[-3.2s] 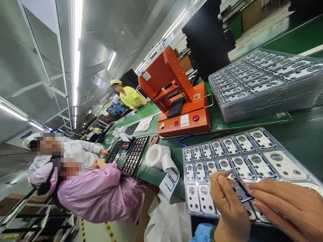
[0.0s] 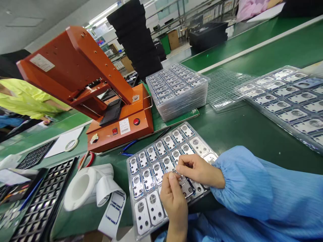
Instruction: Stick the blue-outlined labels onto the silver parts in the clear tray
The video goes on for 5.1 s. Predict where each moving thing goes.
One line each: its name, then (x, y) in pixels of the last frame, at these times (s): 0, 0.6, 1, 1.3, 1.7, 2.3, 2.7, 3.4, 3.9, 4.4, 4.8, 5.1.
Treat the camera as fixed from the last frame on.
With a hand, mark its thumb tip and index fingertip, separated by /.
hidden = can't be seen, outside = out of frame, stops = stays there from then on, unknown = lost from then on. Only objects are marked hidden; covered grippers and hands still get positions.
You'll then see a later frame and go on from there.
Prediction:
silver part with blue outline: (184, 185) (179, 186) (179, 188) (179, 189) (179, 189) (172, 184) (167, 181) (169, 177) (206, 145) (202, 146) stops
white label roll with trailing strip: (87, 188) (87, 188) (87, 188) (87, 188) (87, 188) (87, 188) (87, 188) (87, 188) (87, 188) (87, 188) (86, 192) (82, 194)
left hand: (171, 175)/(179, 183) (167, 176)/(169, 175) (167, 178)/(170, 181) (167, 180)/(171, 181) (167, 180)/(172, 183) (158, 177)/(162, 177) (153, 178)/(158, 178) (155, 178)/(157, 172) (156, 178)/(160, 174) (112, 232)/(102, 234) (119, 222)/(113, 218) (125, 229)/(118, 220)
right hand: (175, 169)/(183, 174) (175, 177)/(182, 180) (175, 182)/(182, 184) (175, 182)/(182, 183) (176, 182)/(180, 184) (174, 178)/(181, 184) (178, 186)/(179, 186) (178, 176)/(174, 174) (205, 148)/(202, 145) (175, 174)/(174, 175) (136, 197)/(137, 196) (115, 202)/(110, 179)

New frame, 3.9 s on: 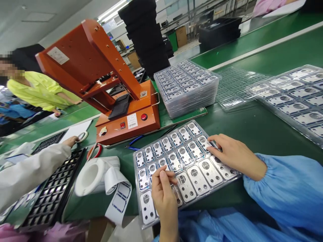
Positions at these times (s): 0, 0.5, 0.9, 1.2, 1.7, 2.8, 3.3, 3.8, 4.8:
white label roll with trailing strip: (95, 176) (95, 176) (94, 181) (91, 182) (88, 185) (96, 180) (94, 182) stops
left hand: (163, 171)/(166, 169) (119, 219)/(109, 219) (124, 211)/(119, 206) (130, 217)/(123, 209) (112, 240)/(113, 231) outside unknown
right hand: (212, 146)/(209, 143) (182, 169)/(181, 170) (142, 189)/(143, 188) (122, 191)/(117, 170) (105, 204)/(107, 173) (105, 203)/(105, 199) (109, 199)/(112, 197) (110, 207)/(110, 203) (113, 201)/(111, 203)

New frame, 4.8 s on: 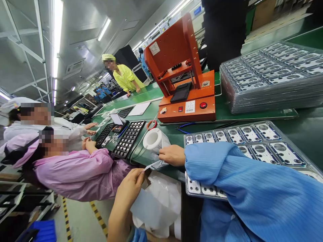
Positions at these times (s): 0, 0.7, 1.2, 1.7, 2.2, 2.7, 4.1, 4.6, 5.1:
white label roll with trailing strip: (155, 141) (155, 141) (155, 142) (155, 143) (152, 147) (153, 146) (155, 142) (156, 139) (156, 139)
blue outline label: hidden hidden hidden hidden hidden hidden (161, 172) (180, 171) (210, 170)
left hand: (145, 175)/(146, 172) (141, 198)/(143, 188) (149, 198)/(147, 199) (155, 211)/(156, 198) (164, 214)/(162, 202) (162, 212)/(161, 202) (160, 192)/(157, 188) (179, 180)/(173, 174) unknown
right hand: (164, 159)/(163, 160) (172, 151)/(170, 153) (153, 202)/(155, 199) (159, 206)/(158, 198) (165, 225)/(163, 213) (165, 209)/(164, 211) (163, 171)/(163, 175) (210, 167)/(209, 170) (214, 175)/(212, 175)

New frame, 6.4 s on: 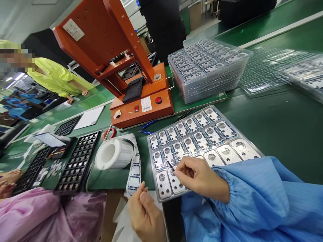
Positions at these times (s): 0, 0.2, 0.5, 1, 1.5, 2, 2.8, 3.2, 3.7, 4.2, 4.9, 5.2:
blue outline label: (171, 168) (166, 174) (159, 178) (156, 186) (161, 185) stops
left hand: (145, 194)/(147, 184) (146, 193)/(152, 186) (152, 193)/(156, 193) (152, 197)/(155, 204) (157, 193)/(157, 197) (159, 192)/(159, 197) (158, 192)/(159, 196) (158, 191)/(159, 195) (157, 191)/(158, 195) (158, 191)/(159, 194) stops
right hand: (177, 174)/(180, 178) (172, 177)/(175, 182) (167, 186)/(171, 188) (165, 191)/(169, 193) (168, 190)/(170, 196) (169, 190)/(172, 196) (169, 190)/(172, 196) (169, 190)/(171, 196) (168, 190)/(171, 195) (168, 189)/(172, 194) (170, 187)/(172, 192) (170, 187)/(172, 192)

